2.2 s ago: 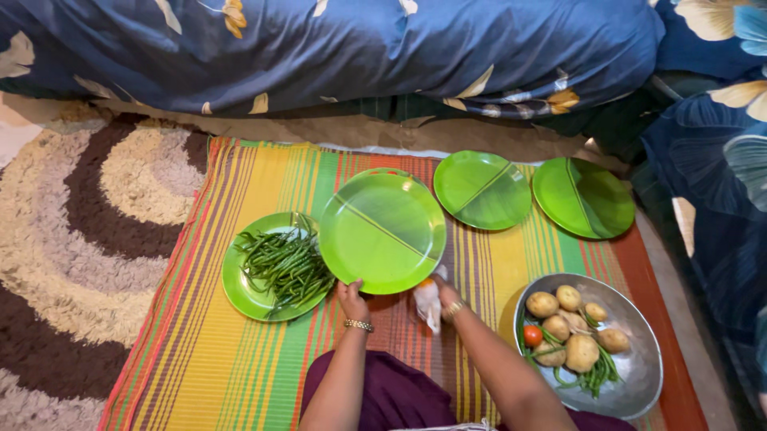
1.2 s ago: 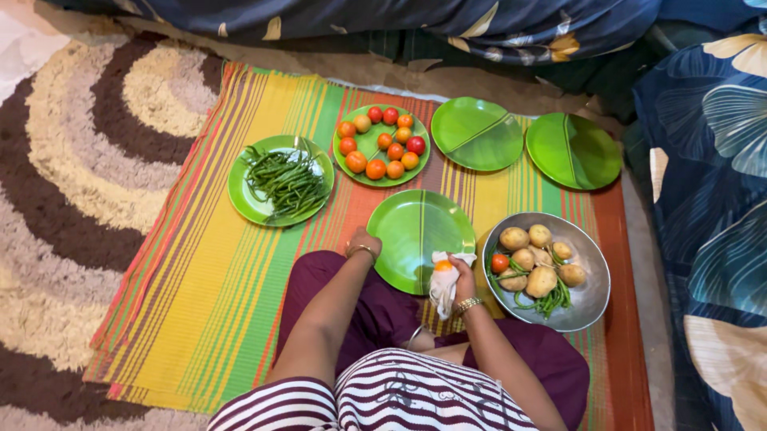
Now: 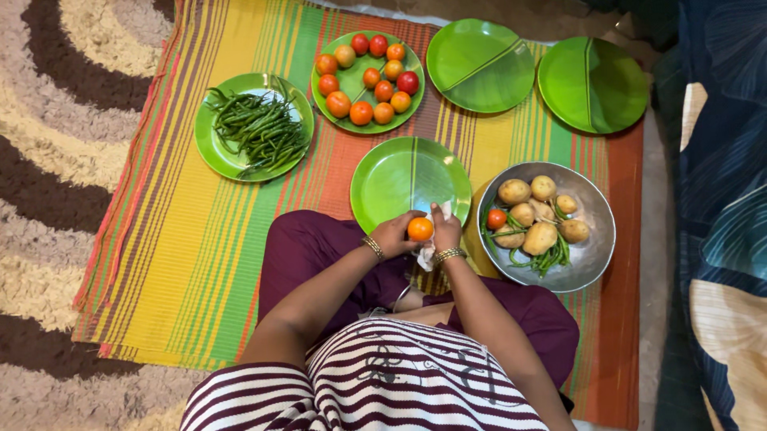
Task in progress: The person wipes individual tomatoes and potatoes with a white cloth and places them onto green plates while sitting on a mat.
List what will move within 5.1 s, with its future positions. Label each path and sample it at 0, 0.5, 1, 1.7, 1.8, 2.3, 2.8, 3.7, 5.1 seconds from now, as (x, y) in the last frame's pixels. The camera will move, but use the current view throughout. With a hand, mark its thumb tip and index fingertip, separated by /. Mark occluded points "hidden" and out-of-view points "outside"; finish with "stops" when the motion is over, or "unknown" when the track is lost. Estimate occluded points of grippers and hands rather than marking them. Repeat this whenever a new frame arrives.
white cloth: (429, 249) (419, 245) (423, 254) (419, 237) (417, 236) (417, 237) (416, 236) (438, 235) (447, 209)
orange tomato: (419, 229) (428, 216) (416, 225) (403, 209) (399, 198) (374, 152) (376, 107) (345, 74) (345, 74)
red-orange tomato: (495, 219) (495, 219) (495, 219) (495, 219) (495, 219) (495, 219) (495, 219) (495, 219) (524, 216)
left hand: (425, 246)/(422, 214) (415, 230)/(416, 206) (422, 240)/(418, 214) (416, 214)/(408, 205) (408, 203)/(403, 190) (357, 143)/(378, 159) (371, 103)/(394, 109) (513, 211)/(520, 204) (523, 235)/(516, 204)
right hand: (435, 204)/(433, 216) (416, 211)/(421, 212) (428, 206)/(418, 222) (426, 208)/(425, 212) (426, 207)/(426, 212) (423, 206)/(420, 214) (422, 204)/(419, 213) (473, 213)/(456, 200) (485, 214)/(475, 200)

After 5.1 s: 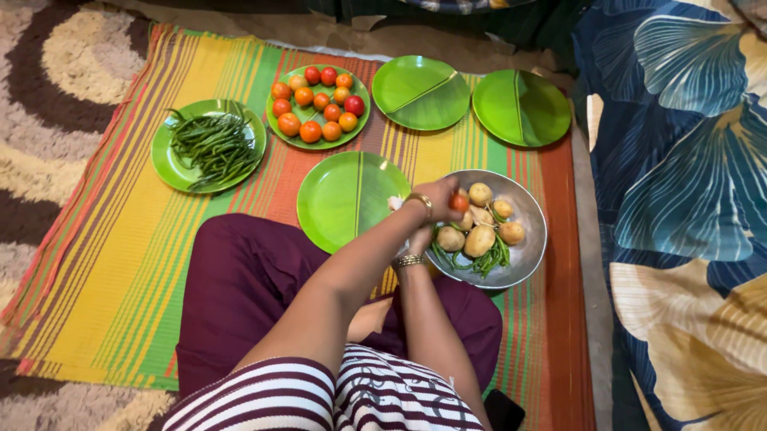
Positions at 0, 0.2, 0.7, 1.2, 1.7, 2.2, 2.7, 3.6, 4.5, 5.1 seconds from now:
white cloth: (397, 206) (386, 241) (374, 222) (379, 233) (378, 233) (366, 240) (370, 249) (371, 242) (368, 245) (365, 245)
red-orange tomato: (459, 201) (421, 154) (378, 191) (384, 198) (374, 200) (370, 209) (375, 213) (371, 209) stops
left hand: (461, 220)/(454, 193) (428, 165)/(413, 150) (368, 181)/(372, 190) (379, 187)/(380, 209) (374, 187)/(367, 210) (362, 187)/(358, 201) (369, 189)/(360, 207) (359, 182)/(363, 203) (375, 196)/(372, 194) (362, 182)/(368, 192)
right hand: (432, 209)/(421, 196) (407, 199)/(392, 196) (384, 191)/(389, 181) (397, 192)/(388, 203) (397, 190)/(388, 199) (380, 189)/(372, 199) (389, 196)/(380, 210) (388, 195)/(380, 205) (393, 191)/(378, 200) (382, 192)/(373, 200)

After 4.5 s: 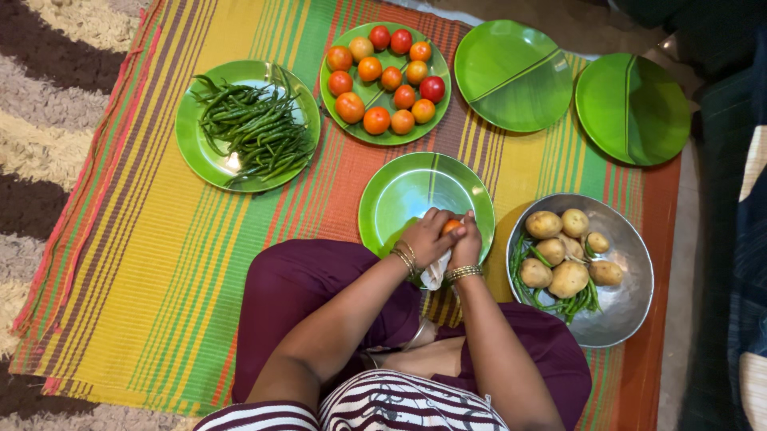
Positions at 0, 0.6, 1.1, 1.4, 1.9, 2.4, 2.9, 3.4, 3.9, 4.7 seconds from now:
white cloth: (435, 271) (433, 272) (437, 258) (452, 237) (437, 255) (439, 269) stops
left hand: (463, 231)/(453, 219) (447, 209)/(447, 214) (458, 228)/(441, 199) (456, 224)/(442, 204) (443, 211)/(437, 219) (450, 217)/(434, 236) (456, 223)/(430, 244) (440, 215)/(430, 237) (460, 228)/(438, 241) (451, 222)/(437, 234)
right hand: (473, 212)/(452, 217) (462, 213)/(446, 217) (475, 209)/(451, 209) (491, 209)/(467, 201) (453, 205)/(445, 201) (465, 206)/(447, 225) (464, 210)/(450, 225) (448, 211)/(445, 220) (472, 208)/(455, 223) (459, 209)/(445, 223)

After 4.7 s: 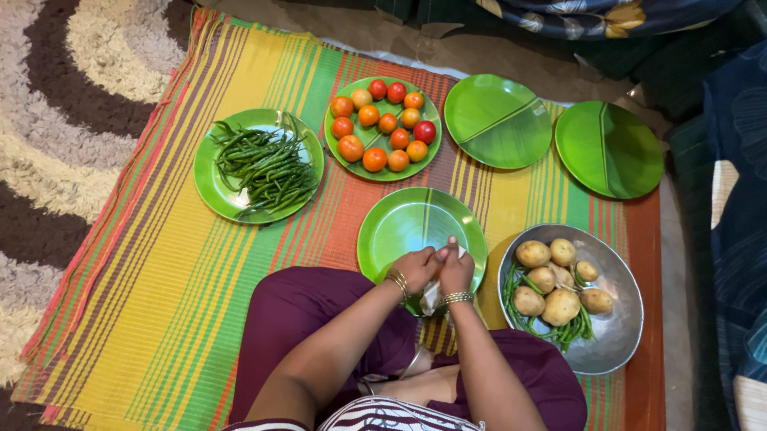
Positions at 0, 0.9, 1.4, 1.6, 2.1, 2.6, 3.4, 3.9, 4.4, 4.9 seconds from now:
white cloth: (431, 296) (434, 285) (426, 291) (424, 291) (419, 293) (418, 303) (419, 297) (418, 297) (419, 296) (418, 286)
red-orange tomato: hidden (397, 156) (394, 139) stops
left hand: (445, 251)/(432, 264) (409, 162)/(387, 149) (402, 146)/(382, 134) (396, 138)/(377, 148) (393, 137)/(373, 150) (393, 128)/(367, 139) (376, 124)/(365, 104) (376, 125)/(370, 115) (384, 133)/(386, 121) (417, 170)/(421, 166)
right hand: (452, 239)/(440, 254) (452, 236)/(445, 245) (436, 240)/(430, 252) (433, 240)/(427, 252) (425, 240)/(420, 253) (419, 246)/(415, 259) (419, 245)/(417, 257) (419, 243)/(416, 255) (418, 244)/(415, 255) (438, 235)/(425, 241)

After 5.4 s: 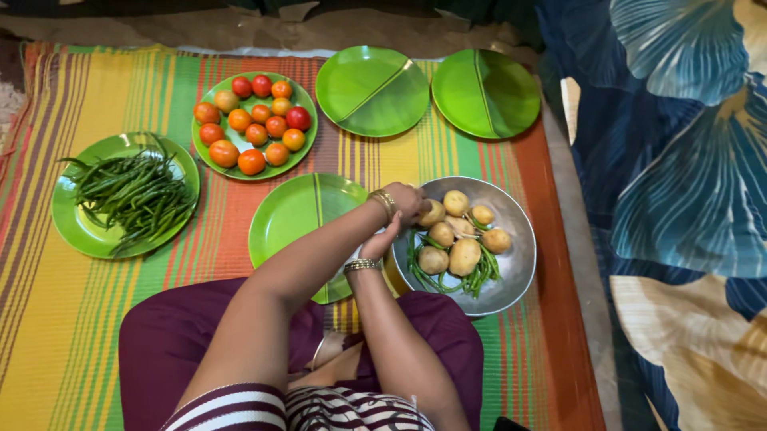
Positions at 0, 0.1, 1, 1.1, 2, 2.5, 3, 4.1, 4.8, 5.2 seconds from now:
white cloth: (352, 259) (364, 255) hidden hidden (353, 237) (333, 246) (334, 274) (343, 273) (348, 273) (353, 275)
potato: (430, 212) (434, 215) (434, 203) (434, 196) (310, 213) (333, 222) (340, 228) (350, 238) (351, 231) (356, 227)
left hand: (420, 219)/(423, 211) (426, 223)/(438, 210) (440, 208)/(443, 200) (427, 210)/(444, 188) (289, 205)/(307, 208) (309, 209)/(323, 211) (340, 239)/(334, 211) (338, 253)/(342, 218) (336, 245)/(335, 222) (335, 242)/(334, 214)

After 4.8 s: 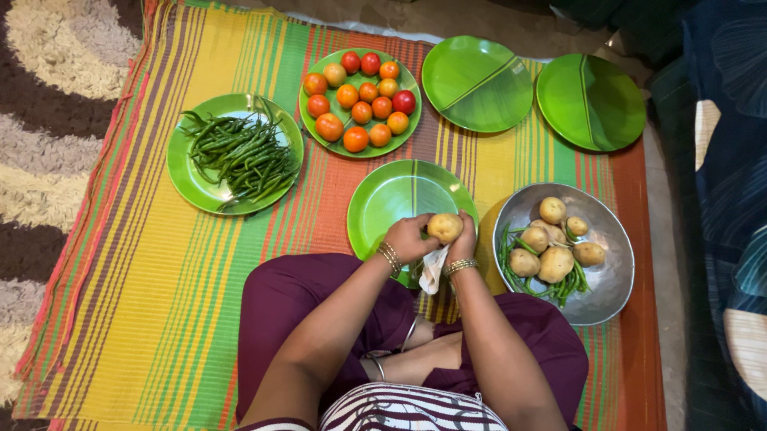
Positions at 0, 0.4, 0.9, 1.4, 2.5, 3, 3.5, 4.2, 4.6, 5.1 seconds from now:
white cloth: (433, 268) (432, 270) (434, 264) (437, 268) (468, 235) (416, 261) (429, 251) (444, 213) (471, 206) (451, 220)
potato: (445, 227) (449, 223) (451, 222) (445, 229) (434, 223) (427, 228) (426, 242) (434, 236) (432, 228) (411, 217)
left hand: (440, 241)/(437, 217) (441, 238)/(440, 209) (450, 228)/(443, 209) (438, 230)/(437, 221) (424, 207)/(435, 217) (418, 212)/(433, 221) (419, 217)/(440, 230) (421, 219)/(438, 234) (418, 212)/(435, 232) (397, 198)/(422, 221)
right hand: (465, 211)/(452, 213) (469, 215)/(454, 214) (475, 211)/(462, 210) (469, 211)/(456, 217) (484, 211)/(501, 196) (427, 243)/(429, 221) (445, 228)/(451, 231) (471, 219)/(446, 215) (488, 211)/(473, 208) (499, 221)/(470, 207)

